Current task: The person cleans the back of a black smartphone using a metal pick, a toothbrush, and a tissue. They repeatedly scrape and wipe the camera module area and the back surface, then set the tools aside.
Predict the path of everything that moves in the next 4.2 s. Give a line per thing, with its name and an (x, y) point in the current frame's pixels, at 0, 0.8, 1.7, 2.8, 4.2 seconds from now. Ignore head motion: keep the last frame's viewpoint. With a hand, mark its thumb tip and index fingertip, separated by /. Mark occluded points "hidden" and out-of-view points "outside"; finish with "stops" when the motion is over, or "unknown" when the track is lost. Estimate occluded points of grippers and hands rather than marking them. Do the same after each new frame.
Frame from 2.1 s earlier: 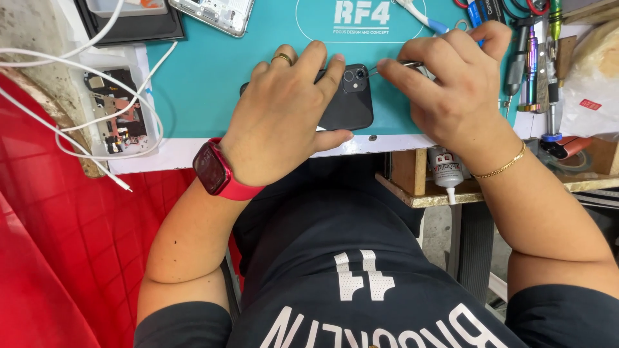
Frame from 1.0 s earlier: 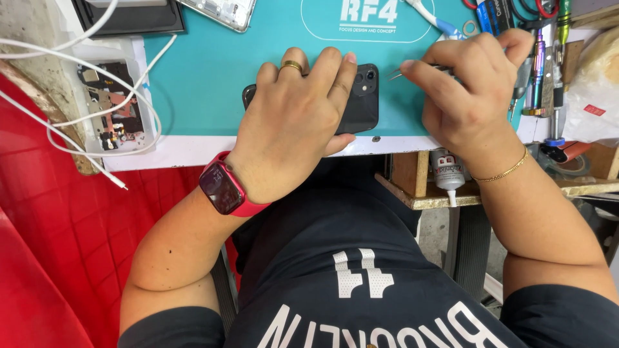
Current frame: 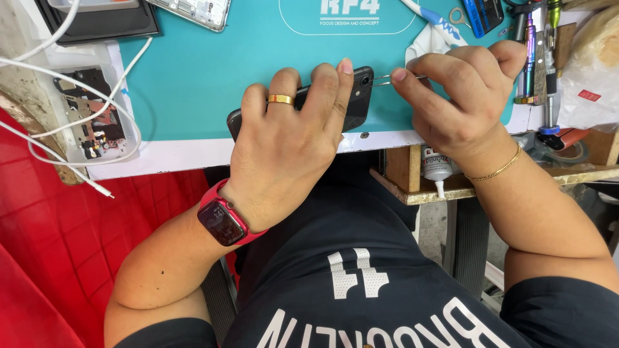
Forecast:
black smartphone: (302, 109) (302, 114) (329, 123) (333, 122) (285, 53)
curved metal tweezers: (413, 77) (428, 89) (379, 84) (367, 84) (422, 62)
left hand: (317, 91)/(347, 61) (338, 130)/(312, 59) (323, 91)/(309, 56) (324, 89)/(312, 61) (315, 25)/(325, 3)
right hand: (424, 73)/(394, 74) (430, 90)/(417, 66) (357, 79)/(359, 82) (349, 75)/(355, 87) (432, 50)/(407, 48)

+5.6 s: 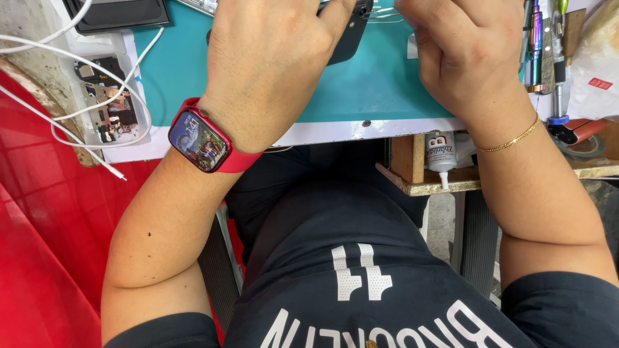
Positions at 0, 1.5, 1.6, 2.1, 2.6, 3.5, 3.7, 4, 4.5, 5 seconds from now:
black smartphone: (295, 39) (301, 59) (301, 73) (298, 93) (305, 103) stops
curved metal tweezers: (410, 12) hidden (456, 27) (459, 75) (373, 84) (368, 85) (367, 83) (367, 82) (368, 74) (369, 73)
left hand: (312, 7)/outside (289, 23)/(332, 4) (292, 44)/(326, 30) (345, 109)/(325, 36) (346, 122)/(312, 46) stops

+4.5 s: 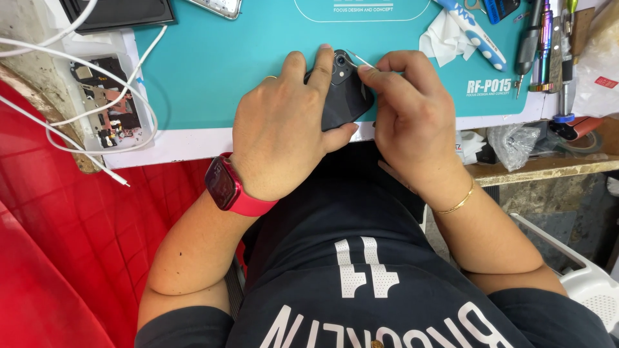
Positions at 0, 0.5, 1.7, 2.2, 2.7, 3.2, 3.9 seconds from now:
curved metal tweezers: (383, 77) (384, 77) (403, 48) (383, 61) (381, 62) (381, 60) (386, 65)
right hand: (389, 79)/(363, 72) (395, 78)/(367, 71) (404, 48)/(383, 46) (387, 59)/(359, 56) (387, 60)/(360, 59) (390, 58)/(359, 59) (402, 55)/(363, 64)

